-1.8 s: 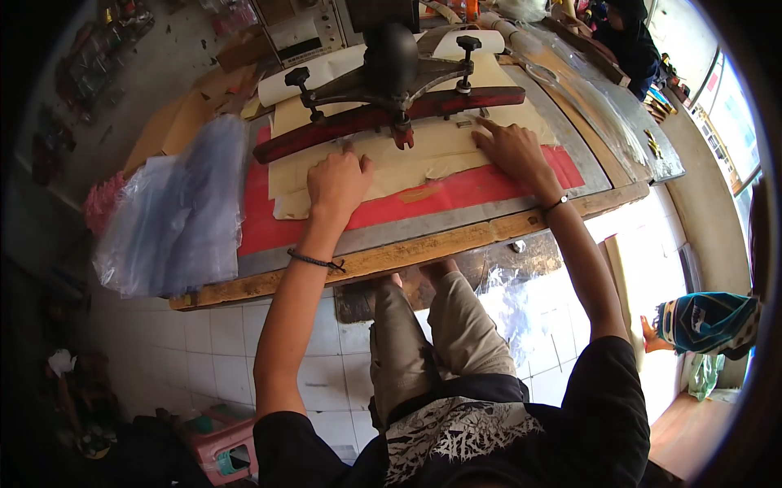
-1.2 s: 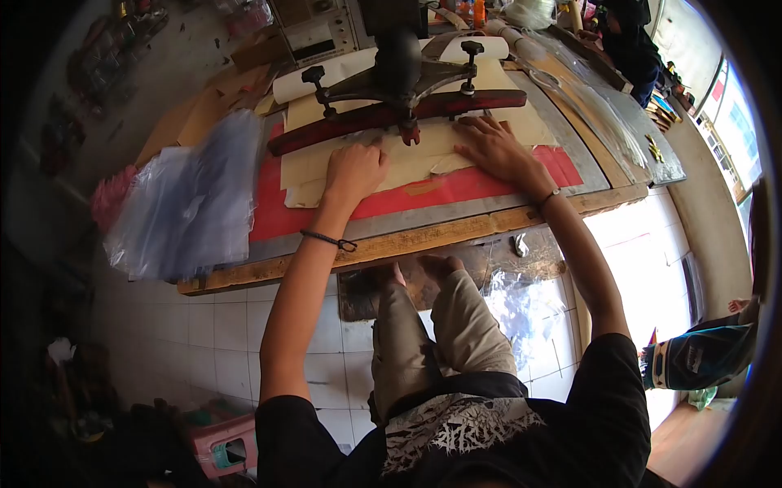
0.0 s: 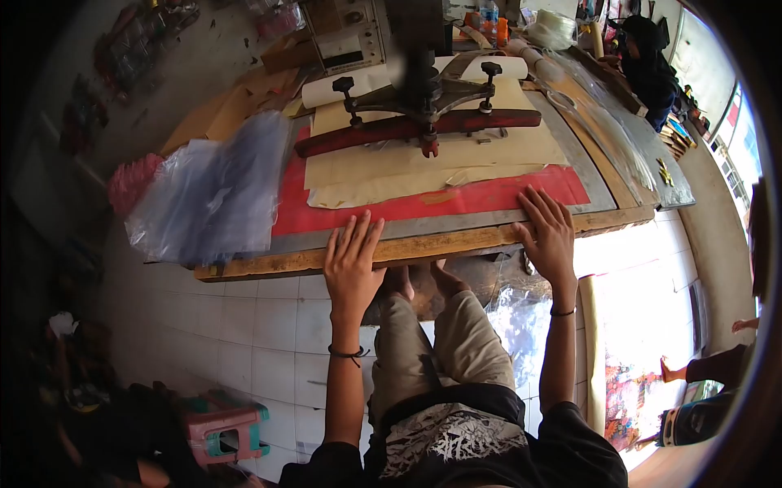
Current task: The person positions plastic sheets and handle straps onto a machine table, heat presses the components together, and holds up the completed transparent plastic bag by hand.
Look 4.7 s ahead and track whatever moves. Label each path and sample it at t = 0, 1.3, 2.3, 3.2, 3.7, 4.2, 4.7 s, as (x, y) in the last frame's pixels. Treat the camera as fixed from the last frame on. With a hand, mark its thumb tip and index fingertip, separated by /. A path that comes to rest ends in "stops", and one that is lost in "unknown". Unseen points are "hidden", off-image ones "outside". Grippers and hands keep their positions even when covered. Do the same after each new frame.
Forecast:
left hand: (379, 263)/(381, 220) (375, 260)/(380, 221) (394, 213)/(381, 191) (390, 168)/(384, 150) (391, 174)/(385, 149) (403, 175)/(406, 169) (404, 175)/(408, 168)
right hand: (517, 223)/(525, 194) (523, 240)/(524, 208) (526, 193)/(528, 174) (500, 154)/(498, 141) (582, 136)/(577, 129) (634, 146)/(635, 150) (633, 141)/(635, 138)

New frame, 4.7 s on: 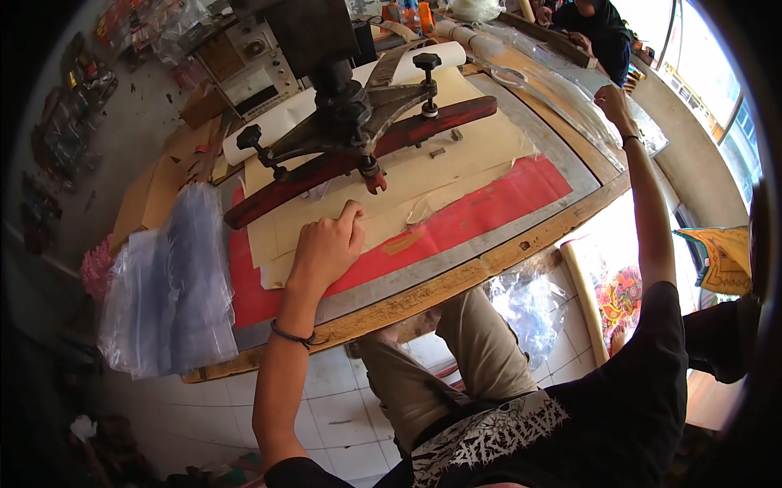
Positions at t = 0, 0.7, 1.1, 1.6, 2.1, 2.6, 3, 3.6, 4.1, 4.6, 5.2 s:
clear plastic handle strap: (589, 98) (562, 28) (455, 156) (439, 223) (417, 216) (392, 194) (394, 190) (399, 200) (395, 191) (394, 187) (394, 179)
left hand: (355, 224)/(357, 214) (357, 227)/(362, 220) (433, 235)/(422, 206) (408, 241)/(400, 231) (350, 231)/(354, 226) (350, 211)/(355, 202) (355, 202)/(357, 197) (364, 216)/(367, 207) (355, 204)/(359, 197) (349, 206)/(357, 197) (347, 208)/(356, 193)
right hand: (596, 99)/(597, 96) (591, 11)/outside (479, 119)/(479, 108) (471, 206)/(451, 207) (459, 196)/(449, 195) (432, 192)/(429, 183) (437, 183)/(433, 178) (436, 190)/(431, 183) (436, 182)/(428, 175) (435, 176)/(427, 170) (437, 173)/(427, 167)

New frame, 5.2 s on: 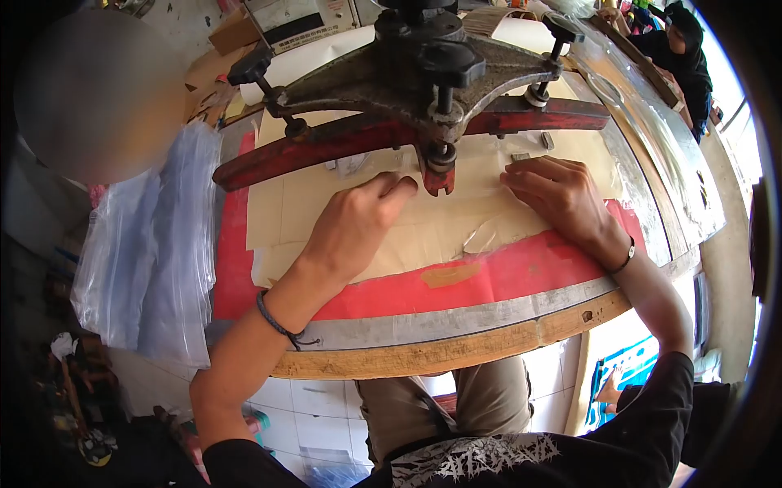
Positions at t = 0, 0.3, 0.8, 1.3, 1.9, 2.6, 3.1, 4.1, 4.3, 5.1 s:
left hand: (388, 206)/(406, 189) (387, 207)/(409, 187) (386, 205)/(409, 184) (388, 205)/(410, 183) (387, 204)/(406, 177) stops

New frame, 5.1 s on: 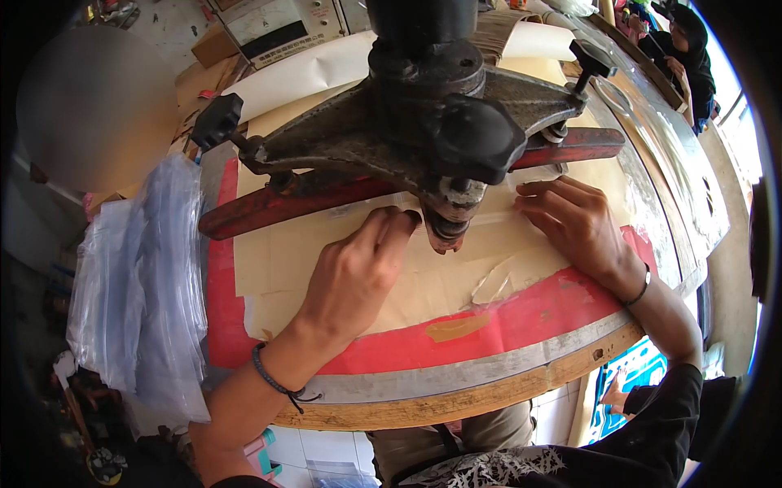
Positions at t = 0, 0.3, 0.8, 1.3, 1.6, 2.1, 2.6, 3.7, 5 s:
clear plastic handle strap: (480, 217) (479, 218) (475, 223) (476, 229) (478, 233) (482, 258) stops
left hand: (384, 245)/(404, 215) (386, 245)/(405, 216) (388, 252)/(405, 230) (389, 253)/(403, 235) (389, 261)/(404, 245) (411, 313)/(421, 276) (402, 441)/(374, 378) (354, 401)/(358, 389) (353, 401)/(357, 388)
right hand: (530, 215)/(530, 204) (533, 216)/(531, 203) (531, 214)/(530, 202) (534, 216)/(531, 205) (534, 223)/(528, 210) (580, 322)/(577, 293) (581, 357)/(596, 334) (587, 365)/(599, 347) (586, 359)/(599, 341)

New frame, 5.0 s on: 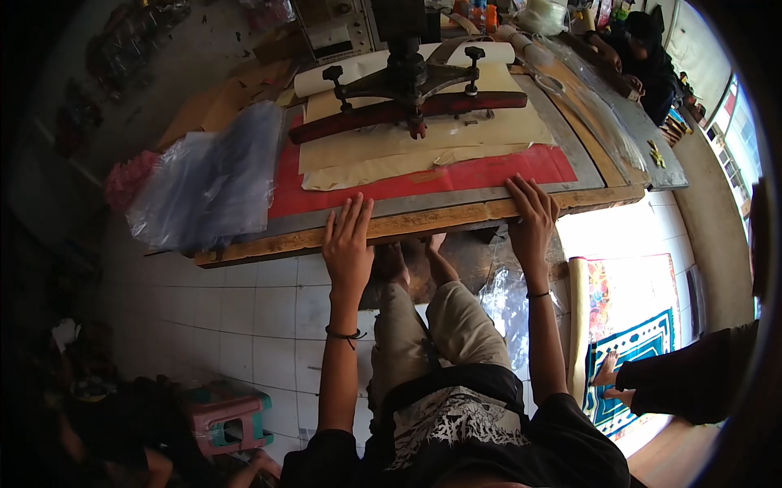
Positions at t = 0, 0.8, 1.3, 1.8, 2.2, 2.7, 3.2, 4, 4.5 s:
left hand: (363, 239)/(370, 200) (363, 241)/(370, 200) (362, 238)/(368, 199) (362, 239)/(369, 201) (372, 212)/(365, 184) (381, 126)/(387, 135) (393, 131)/(394, 118) (390, 127)/(388, 127) (390, 129)/(388, 130)
right hand: (518, 212)/(512, 181) (517, 211)/(512, 181) (515, 211)/(511, 181) (516, 211)/(511, 184) (515, 207)/(510, 176) (478, 108)/(480, 110) (465, 124)/(459, 112) stops

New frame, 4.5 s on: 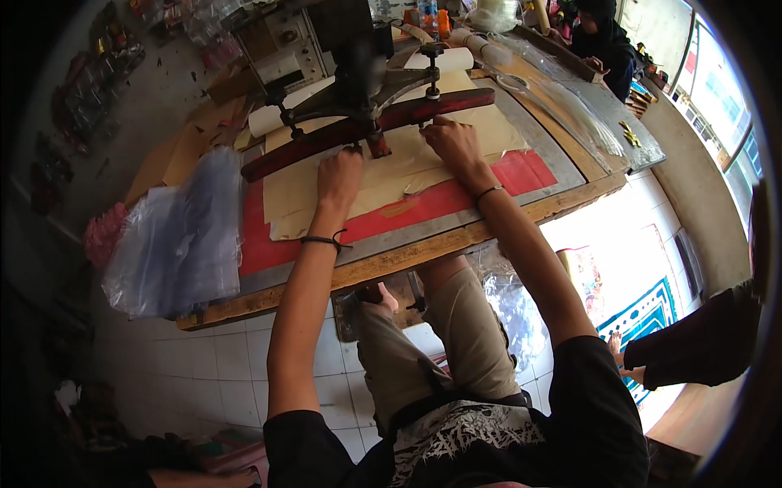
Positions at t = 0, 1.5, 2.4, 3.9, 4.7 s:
clear plastic handle strap: (393, 148) (394, 149) (393, 150) (388, 164) (390, 162)
transparent plastic bag sheet: (387, 139) (389, 142) (388, 144) (384, 157) (387, 159)
left hand: (352, 159)/(351, 161) (355, 157)/(354, 161) (360, 153)/(354, 157) (352, 172)/(341, 172) (327, 161)/(324, 170)
right hand: (431, 136)/(422, 133) (426, 137)/(420, 133) (427, 139)/(422, 135) (427, 143)/(427, 139) (452, 127)/(459, 125)

